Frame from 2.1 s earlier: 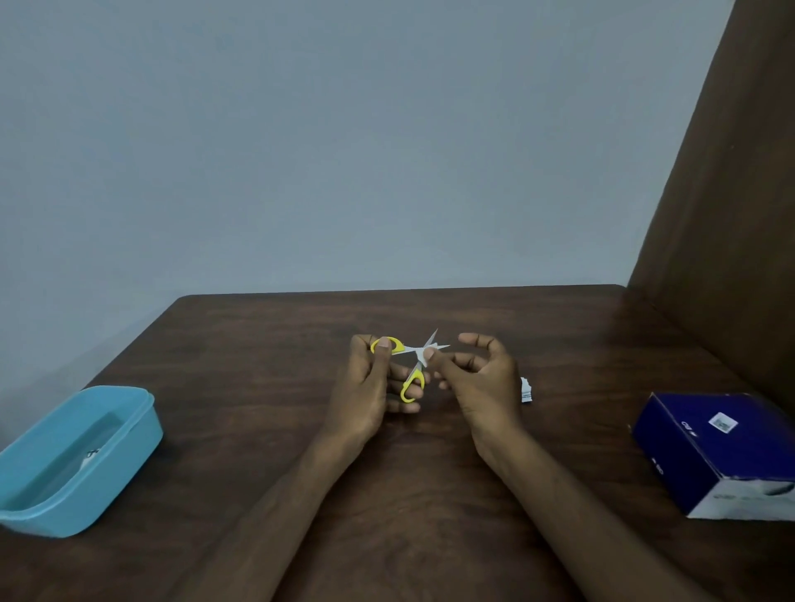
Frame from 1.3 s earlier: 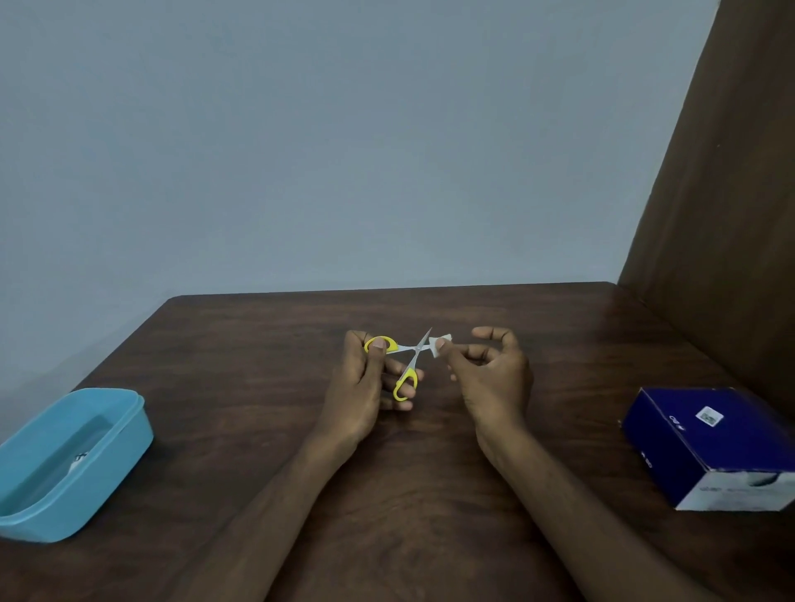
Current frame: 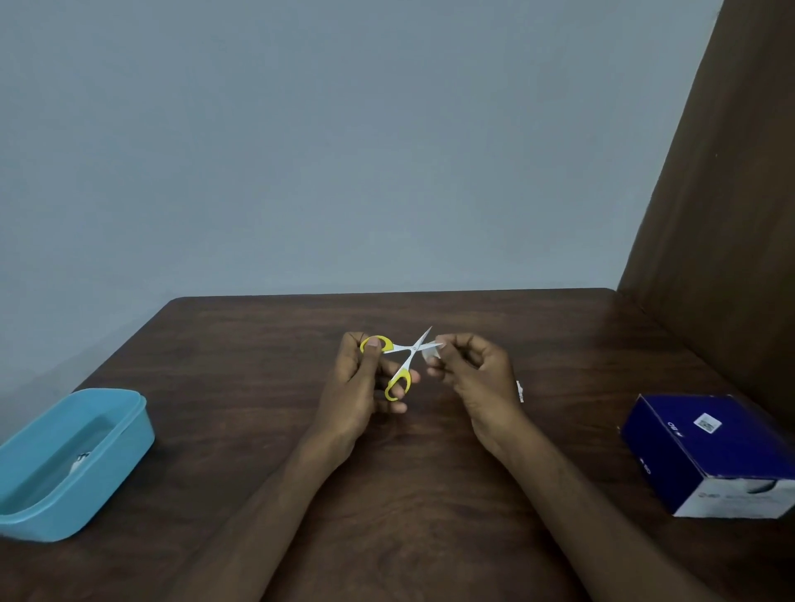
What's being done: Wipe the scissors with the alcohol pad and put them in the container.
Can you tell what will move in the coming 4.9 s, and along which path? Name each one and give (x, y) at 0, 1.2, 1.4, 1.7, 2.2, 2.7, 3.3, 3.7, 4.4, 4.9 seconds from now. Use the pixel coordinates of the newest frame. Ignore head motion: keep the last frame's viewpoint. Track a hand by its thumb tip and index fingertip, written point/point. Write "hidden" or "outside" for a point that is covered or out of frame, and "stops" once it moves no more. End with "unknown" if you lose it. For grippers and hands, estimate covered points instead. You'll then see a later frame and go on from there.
yellow-handled scissors: (404, 355) (403, 358) (404, 358) (401, 363) (412, 369) (412, 365) (417, 353) (429, 375) (415, 389) (407, 378)
small white alcohol pad: (432, 351) (469, 320) (437, 341) (409, 369) (421, 361) (428, 345) (456, 339) (453, 339) (461, 344) (446, 354)
left hand: (380, 337)/(387, 349) (380, 341)/(385, 353) (381, 344)/(387, 354) (385, 345)/(391, 359) (397, 349)/(398, 366) (396, 346)/(396, 358) (424, 380)/(426, 381) (427, 395)/(424, 390) (413, 396)/(393, 389) (399, 386)/(395, 361)
right hand: (440, 344)/(438, 346) (478, 320)/(493, 309) (443, 342)/(451, 330) (416, 366)/(421, 363) (428, 356)/(433, 348) (436, 340)/(445, 339) (463, 331)/(479, 328) (461, 330)/(476, 326) (468, 335)/(478, 330) (452, 346)/(459, 337)

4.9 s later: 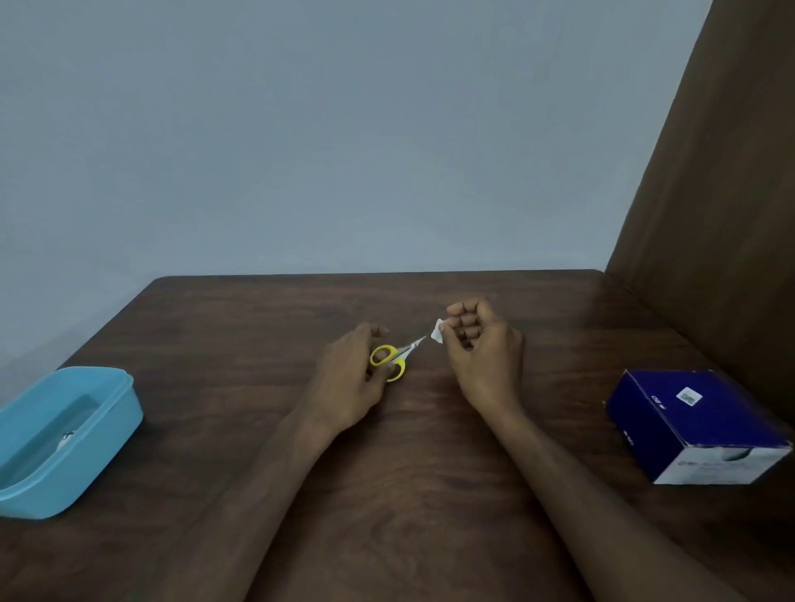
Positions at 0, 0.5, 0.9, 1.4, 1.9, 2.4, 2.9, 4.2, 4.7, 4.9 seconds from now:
yellow-handled scissors: (399, 355) (385, 340) (404, 356) (406, 351) (408, 361) (395, 353) (390, 358) (394, 344) stops
small white alcohol pad: (439, 331) (435, 327) (412, 332) (428, 321) (416, 334) (406, 353) (402, 347) (411, 334) (407, 349) (409, 348)
left hand: (391, 363)/(387, 339) (395, 358)/(377, 360) (414, 378)/(392, 378) (415, 380)/(390, 379) (415, 390)/(391, 385) (409, 380)/(385, 379) (409, 385)/(393, 384) (388, 329)/(389, 345) (382, 325)/(388, 336) (381, 321)/(386, 334)
right hand: (444, 324)/(451, 314) (443, 318)/(451, 312) (421, 325)/(436, 323) (436, 314)/(454, 316) (421, 329)/(436, 321) (409, 347)/(418, 324) (404, 340)/(416, 322) (414, 330)/(416, 336) (404, 349)/(417, 350) (407, 347)/(422, 352)

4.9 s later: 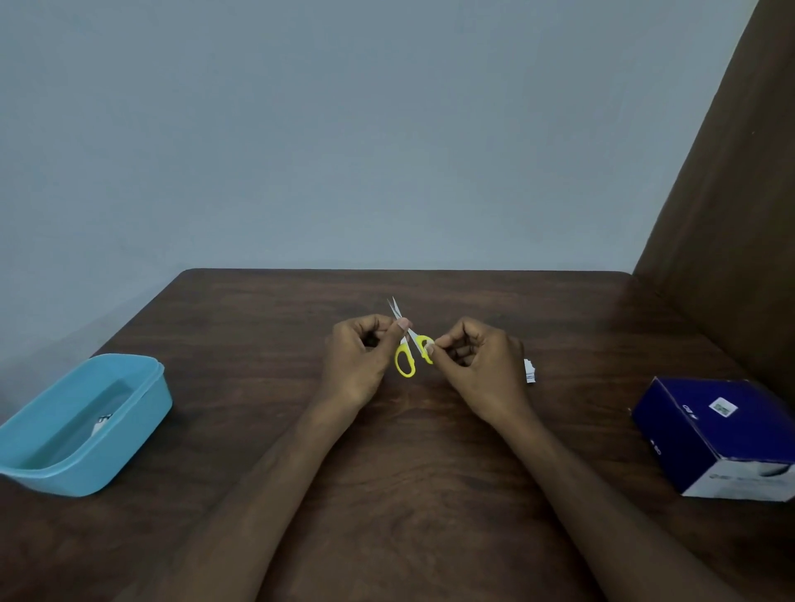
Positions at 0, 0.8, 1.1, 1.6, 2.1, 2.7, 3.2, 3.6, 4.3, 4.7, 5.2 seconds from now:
yellow-handled scissors: (410, 340) (411, 338) (417, 345) (415, 342) (409, 337) (416, 346) (414, 335) (425, 344) (416, 333) (405, 323) (411, 321)
small white alcohol pad: (430, 348) (438, 332) (433, 335) (439, 324) (420, 346) (437, 334) (445, 322) (478, 300) (411, 357) (405, 359) (415, 351)
left hand: (403, 320)/(407, 333) (407, 321)/(406, 344) (415, 329)/(411, 353) (410, 328)/(406, 349) (403, 319)/(401, 343) (415, 329)/(412, 349) (410, 322)/(411, 340) (417, 334)/(414, 344) (405, 327)/(403, 340) (393, 317)/(395, 330) (396, 312)/(398, 325)
right hand: (428, 346)/(443, 352) (437, 337)/(446, 337) (434, 338)/(441, 334) (445, 326)/(447, 325) (436, 348)/(435, 349) (435, 333)/(448, 335) (450, 323)/(460, 323) (485, 301)/(496, 308) (422, 360)/(415, 356) (411, 364)/(410, 360) (425, 336)/(411, 341)

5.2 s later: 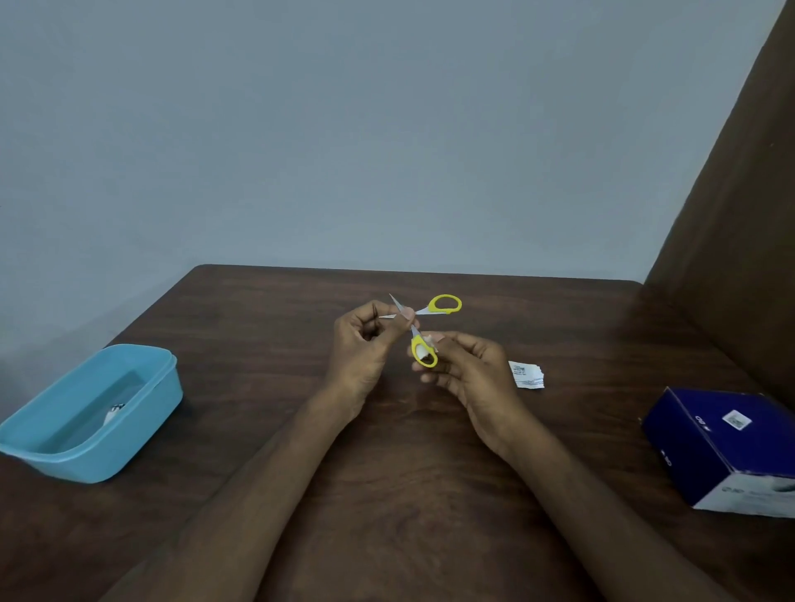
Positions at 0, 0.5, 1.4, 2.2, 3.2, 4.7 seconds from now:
yellow-handled scissors: (421, 323) (429, 318) (438, 343) (428, 338) (421, 331) (413, 329)
small white alcohol pad: (424, 353) (470, 324) (476, 320) (433, 358) (461, 323) (428, 350)
left hand: (406, 313)/(408, 326) (410, 308)/(413, 313) (417, 334)/(419, 320) (416, 329)/(416, 322) (398, 315)/(396, 310) (390, 313)/(387, 310)
right hand: (434, 338)/(420, 343) (472, 316)/(469, 321) (473, 315)/(472, 317) (439, 354)/(438, 350) (467, 324)/(466, 330) (435, 356)/(436, 356)

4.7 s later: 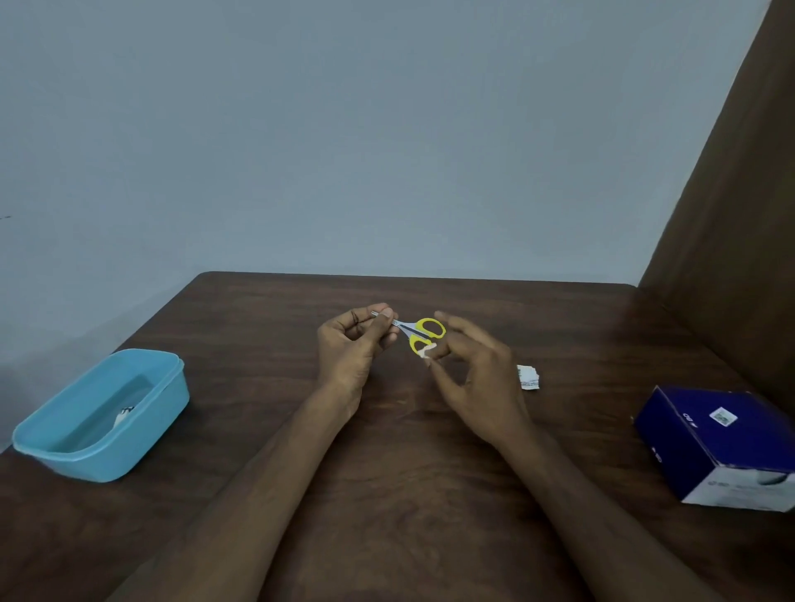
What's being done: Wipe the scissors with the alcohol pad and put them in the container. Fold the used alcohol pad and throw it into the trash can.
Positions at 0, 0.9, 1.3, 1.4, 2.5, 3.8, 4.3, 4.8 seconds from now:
yellow-handled scissors: (411, 331) (227, 345) (60, 408) (66, 416) (94, 439) (94, 439) (94, 439) hidden
small white alcohol pad: (426, 351) (338, 393) (312, 400) (314, 402) (346, 388) hidden hidden hidden
white printed pad wrapper: (528, 377) (528, 377) (528, 377) (528, 377) (528, 377) (513, 375) (486, 354) (481, 351)
left hand: (389, 317)/(386, 313) (234, 313)/(240, 341) (81, 374)/(73, 377) (78, 389)/(67, 385) (281, 384)/(272, 384) (494, 366)/(483, 353) (479, 345)/(478, 344) (475, 342)/(473, 342)
right hand: (433, 357)/(433, 357) (341, 393)/(348, 400) (308, 402)/(318, 412) (311, 404)/(320, 412) (349, 389)/(352, 393) (525, 367)/(529, 370) (498, 350)/(504, 346) (492, 353)/(499, 347)

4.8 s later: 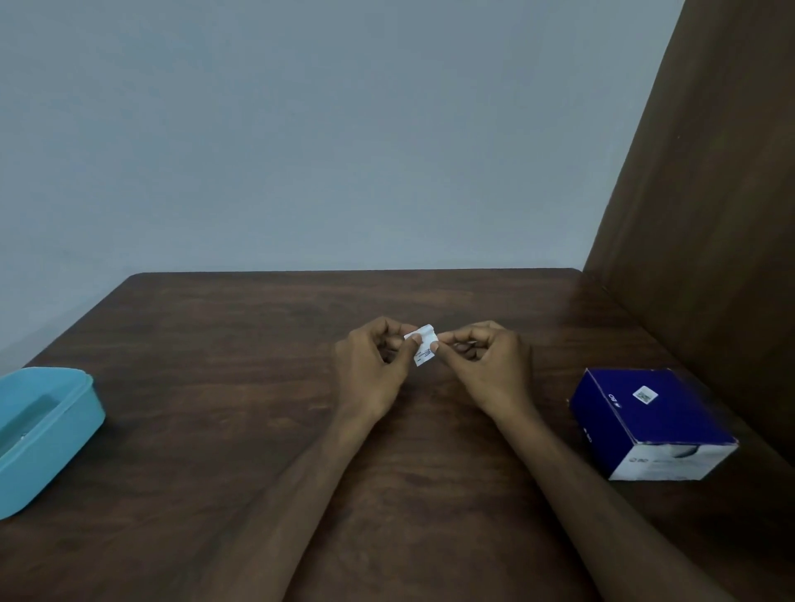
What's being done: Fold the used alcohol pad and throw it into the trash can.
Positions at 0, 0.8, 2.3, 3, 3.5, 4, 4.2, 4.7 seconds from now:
small white alcohol pad: hidden hidden hidden (446, 322) (438, 341) (440, 338) (439, 340) hidden
left hand: (415, 336)/(414, 335) (444, 365)/(439, 328) (418, 360)/(419, 351) (439, 354)/(441, 320) (435, 353)/(434, 330) (443, 350)/(447, 347) (438, 351)/(431, 323) (438, 351)/(424, 322)
right hand: (433, 345)/(439, 339) (443, 340)/(441, 356) (420, 345)/(419, 347) (451, 325)/(455, 314) (441, 342)/(437, 338) (445, 338)/(444, 336) (442, 340)/(442, 338) (439, 340)/(448, 334)

